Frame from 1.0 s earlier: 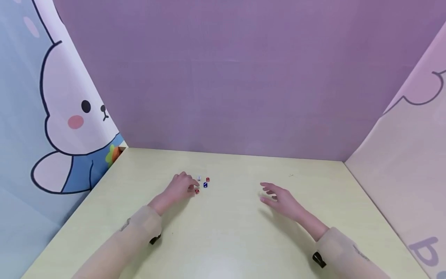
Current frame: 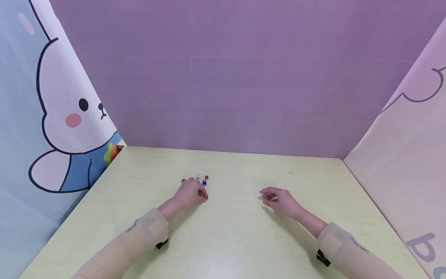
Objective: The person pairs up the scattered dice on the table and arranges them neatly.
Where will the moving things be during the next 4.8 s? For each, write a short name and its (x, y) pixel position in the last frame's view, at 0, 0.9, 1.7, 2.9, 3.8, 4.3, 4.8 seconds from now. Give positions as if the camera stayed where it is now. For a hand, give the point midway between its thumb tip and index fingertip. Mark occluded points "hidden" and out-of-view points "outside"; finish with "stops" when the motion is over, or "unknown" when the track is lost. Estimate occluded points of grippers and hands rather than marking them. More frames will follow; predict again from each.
red die: (206, 197) (239, 200) (260, 200) stops
red die: (206, 177) (206, 177) (206, 177) (206, 177) (206, 177) (208, 178) (216, 178)
left hand: (205, 200) (239, 203) (260, 202) (238, 183) (205, 175) (207, 180) (216, 179)

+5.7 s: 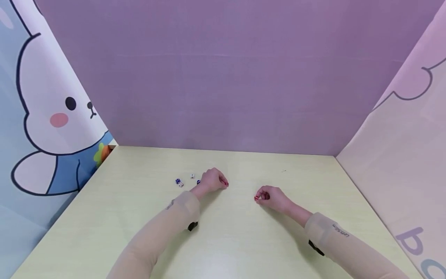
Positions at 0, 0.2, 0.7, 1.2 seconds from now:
red die: (226, 185) (230, 187) (239, 195) (248, 197)
left hand: (226, 187) (229, 190) (238, 197) (247, 200)

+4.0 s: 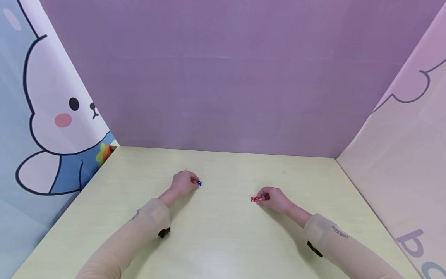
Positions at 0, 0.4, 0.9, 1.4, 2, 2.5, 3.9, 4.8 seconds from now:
blue die: (199, 184) (202, 184) (207, 189) (211, 193) (227, 202) (242, 208) (257, 209) (257, 209)
left hand: (198, 185) (200, 186) (206, 192) (209, 196) (225, 205) (240, 211) (255, 211) (255, 212)
right hand: (257, 202) (257, 201) (257, 202) (262, 204) (260, 210) stops

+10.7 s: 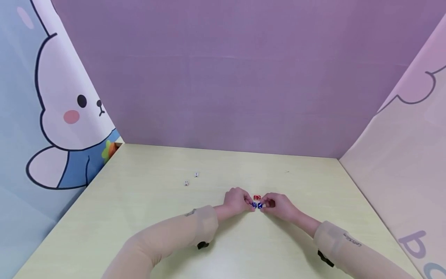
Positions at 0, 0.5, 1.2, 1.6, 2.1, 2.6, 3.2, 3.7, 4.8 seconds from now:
white die: (187, 183) (187, 183) (187, 183) (187, 183) (187, 183) (187, 183) (190, 192) (201, 200) (244, 214)
left hand: (252, 208) (255, 208) (245, 205) (218, 190) (185, 181) (185, 185) (189, 194) (201, 203) (243, 217)

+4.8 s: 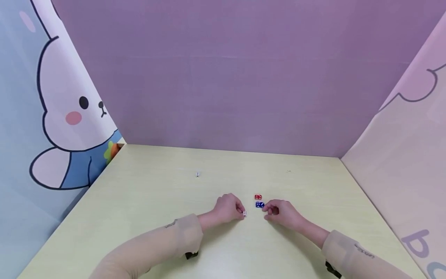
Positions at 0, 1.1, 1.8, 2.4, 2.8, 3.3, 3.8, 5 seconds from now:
white die: (245, 213) (262, 212) stops
white die: (198, 174) (198, 174) (198, 174) (198, 174) (198, 174) (198, 174) (197, 173) (210, 189)
left hand: (243, 217) (261, 216) (253, 211) (239, 195) (223, 183) (204, 172) (196, 172) (210, 192)

